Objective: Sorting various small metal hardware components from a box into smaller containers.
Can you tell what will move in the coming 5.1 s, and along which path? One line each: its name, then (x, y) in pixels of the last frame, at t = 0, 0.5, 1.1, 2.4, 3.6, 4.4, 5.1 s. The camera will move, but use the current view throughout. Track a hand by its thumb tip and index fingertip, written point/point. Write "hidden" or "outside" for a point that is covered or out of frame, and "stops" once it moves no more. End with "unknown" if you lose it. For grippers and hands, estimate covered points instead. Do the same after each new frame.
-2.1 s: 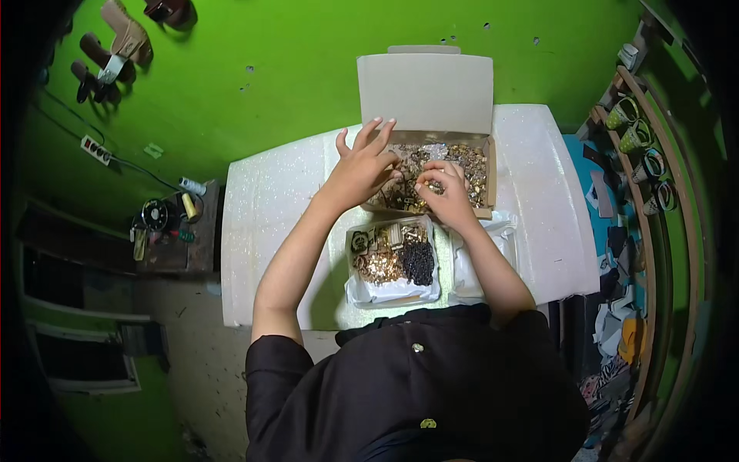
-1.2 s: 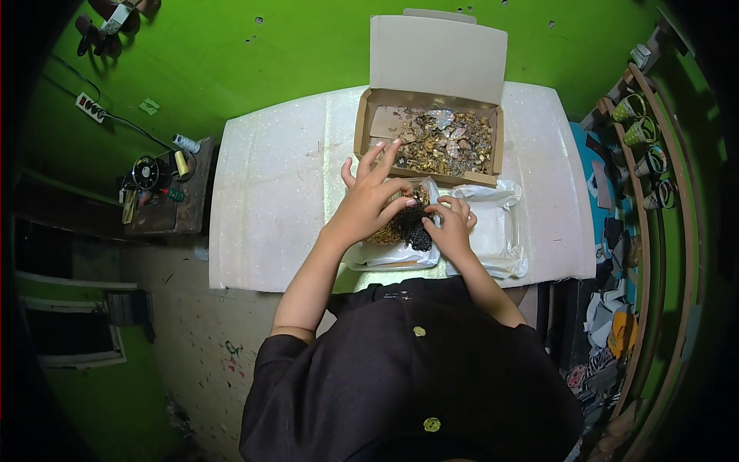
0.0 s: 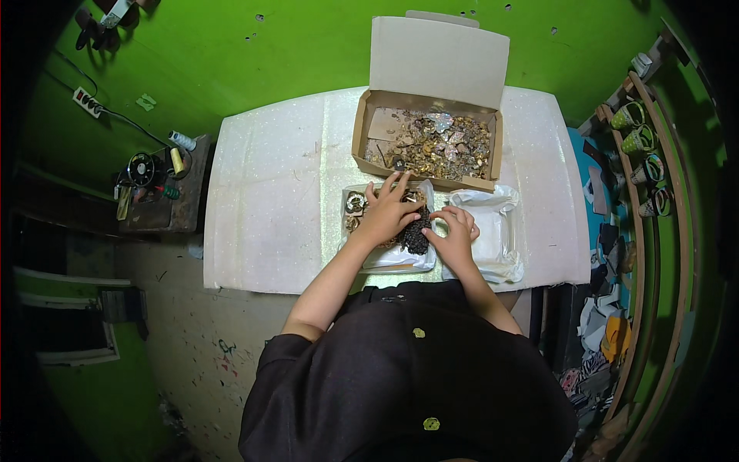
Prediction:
left hand: (418, 220)/(422, 208) (384, 196)/(382, 171) (371, 158)/(360, 131) (385, 163)/(384, 163) (375, 156)/(376, 154) (370, 157)/(374, 150) (382, 149)/(376, 145)
right hand: (424, 234)/(432, 222) (416, 235)/(418, 222) (400, 154)/(394, 149) (444, 146)/(445, 141) (424, 154)/(424, 149) (436, 167)/(436, 161) (439, 184)/(441, 176)

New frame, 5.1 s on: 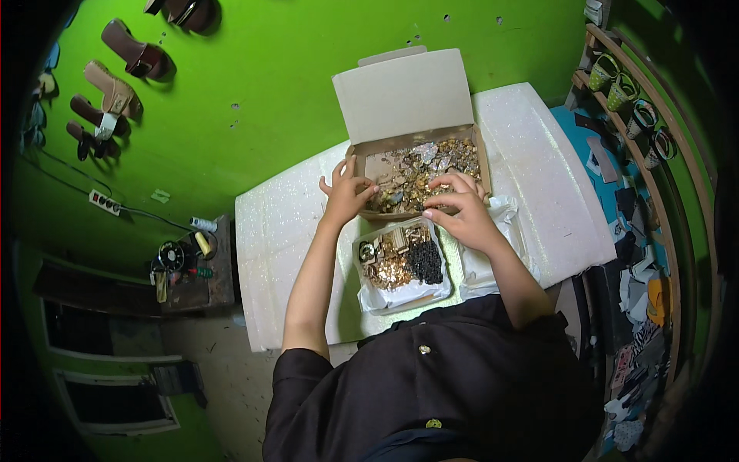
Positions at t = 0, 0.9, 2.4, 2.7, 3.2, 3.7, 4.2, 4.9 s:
small dark metal piece: (424, 208) (432, 239) (429, 257) hidden hidden hidden hidden hidden
left hand: (378, 196)/(372, 194) (428, 255)/(426, 250) (409, 253)/(405, 230) (398, 241)/(392, 217) (394, 242)/(391, 217) (389, 246)/(390, 219) (371, 212)/(373, 198) (386, 183)/(386, 178)
right hand: (427, 218)/(428, 210) (437, 252)/(437, 239) (436, 265)/(433, 254) (434, 254)/(429, 245) (414, 197)/(408, 196) (410, 212)/(401, 207) (407, 198)/(405, 194) (407, 183)/(409, 179)

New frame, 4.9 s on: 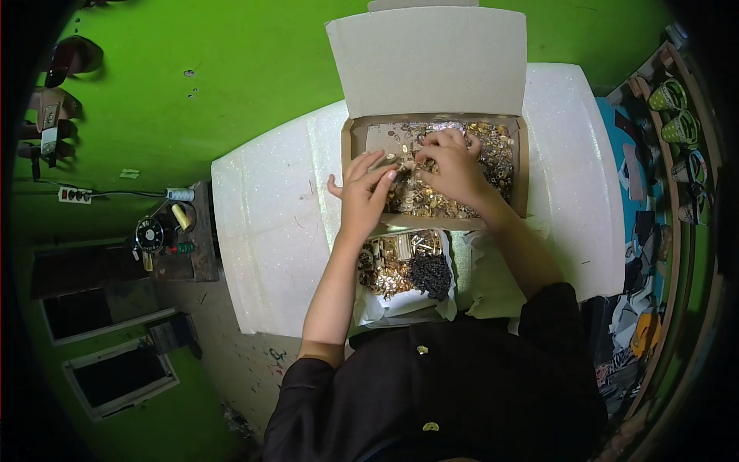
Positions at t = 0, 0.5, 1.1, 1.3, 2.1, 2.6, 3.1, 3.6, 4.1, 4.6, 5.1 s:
small dark metal piece: (400, 169) (381, 190) (387, 189) (395, 192) (431, 259) hidden hidden hidden hidden hidden hidden
left hand: (395, 178)/(394, 169) (378, 197)/(374, 192) (387, 197)/(384, 192) (395, 201)/(391, 195) (433, 268)/(426, 263) (431, 277)/(432, 253) (430, 282)/(433, 255) (388, 240)/(374, 207) (384, 244)/(366, 213) unknown
right hand: (421, 177)/(423, 173) (425, 203)/(425, 198) (429, 202)/(427, 198) (425, 204)/(427, 198) (442, 275)/(446, 264) (440, 283)/(443, 257) (441, 285)/(442, 258) (449, 192)/(435, 188) (401, 200)/(390, 196) (401, 214)/(392, 206) (396, 212)/(397, 210)

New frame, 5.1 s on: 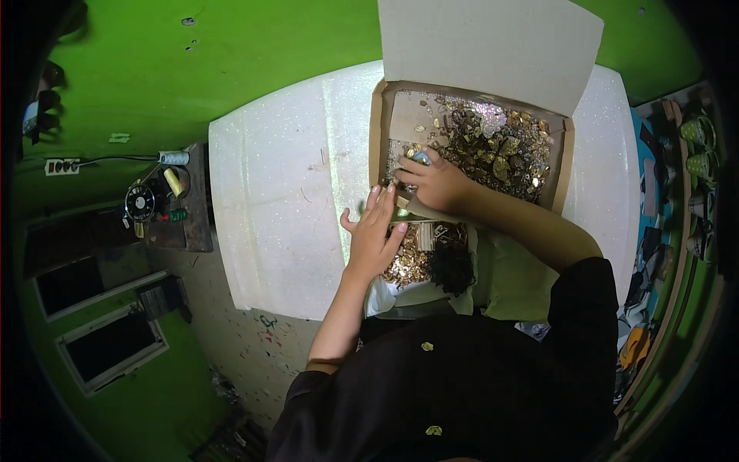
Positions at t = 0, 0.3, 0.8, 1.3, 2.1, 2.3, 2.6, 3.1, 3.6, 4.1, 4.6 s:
small dark metal piece: hidden hidden hidden hidden hidden hidden hidden hidden (450, 164) (450, 160) (434, 155)
left hand: (404, 224)/(389, 187) (406, 224)/(391, 187) (422, 188)/(429, 152) (418, 193)/(440, 150) (409, 182)/(427, 168) (407, 171)/(416, 162) (412, 160)/(414, 155) (416, 159)/(414, 155) (417, 168)/(424, 166) (447, 176)/(439, 165) (433, 172)/(430, 161)
right hand: (417, 195)/(417, 192) (424, 193)/(426, 192) (447, 186)/(441, 181) (449, 201)/(452, 201) (454, 194)/(443, 185) (451, 189)/(441, 180) (424, 182)/(421, 176) (429, 181)/(432, 181) (457, 179)/(457, 171) (455, 166)/(456, 158) (463, 175)/(471, 129)

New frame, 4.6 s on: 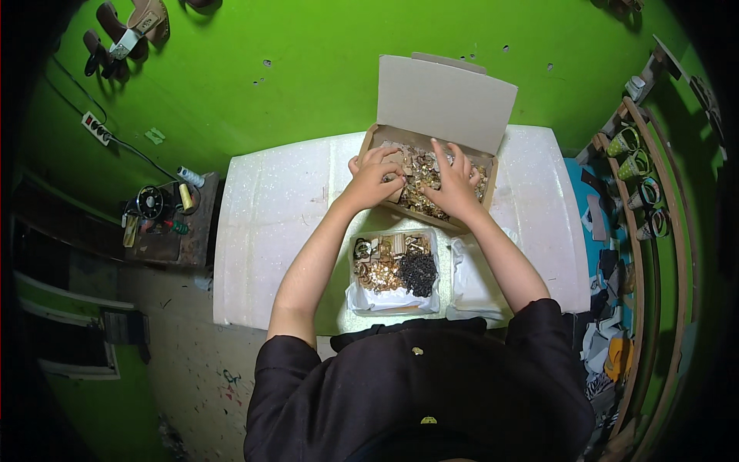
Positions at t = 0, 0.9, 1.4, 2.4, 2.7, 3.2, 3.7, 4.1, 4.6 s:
small gold metal piece: hidden hidden hidden hidden hidden hidden (405, 259) (371, 288) hidden
left hand: (403, 185)/(401, 182) (405, 251)/(398, 233) (362, 280)/(344, 261) (378, 223)/(379, 202) (384, 242)/(386, 227) (386, 241)/(387, 224) (371, 255)/(357, 222) (356, 298)/(351, 254) (360, 287)/(354, 246)
right hand: (423, 189)/(427, 157) (430, 274)/(437, 270) (426, 277)/(427, 265) (425, 236)/(427, 228) (431, 240)/(433, 236) (432, 203)/(428, 196) (409, 257)/(414, 255) (375, 293)/(375, 287) (431, 240)/(431, 226)

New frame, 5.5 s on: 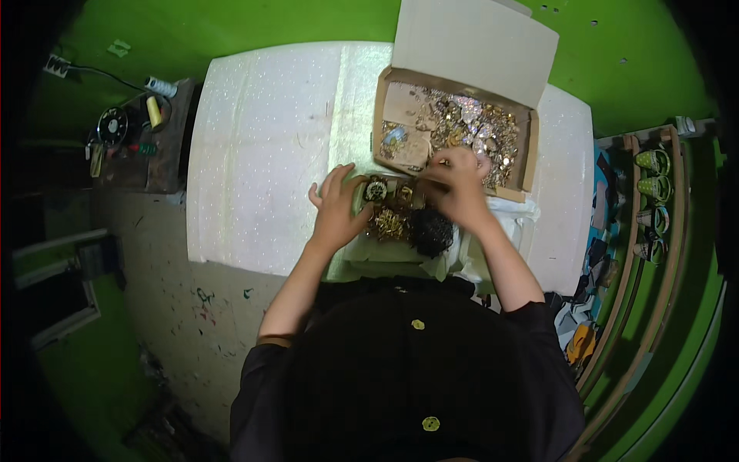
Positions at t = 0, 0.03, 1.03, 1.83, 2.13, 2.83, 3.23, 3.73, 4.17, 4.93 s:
left hand: (368, 208)/(364, 179) (365, 212)/(360, 181) (363, 244)/(344, 201) (361, 245)/(345, 197) (359, 245)/(344, 198) (361, 233)/(350, 191) (413, 198)/(412, 160) (417, 195)/(413, 170) (442, 178)/(437, 155) (484, 168)/(478, 165)
right hand: (426, 191)/(423, 180) (415, 205)/(411, 195) (379, 246)/(376, 244) (385, 242)/(388, 238) (388, 250)/(391, 245) (412, 224)/(411, 212) (473, 208)/(480, 192) (523, 187)/(531, 178) (515, 177)/(533, 169) (514, 173)/(527, 167)

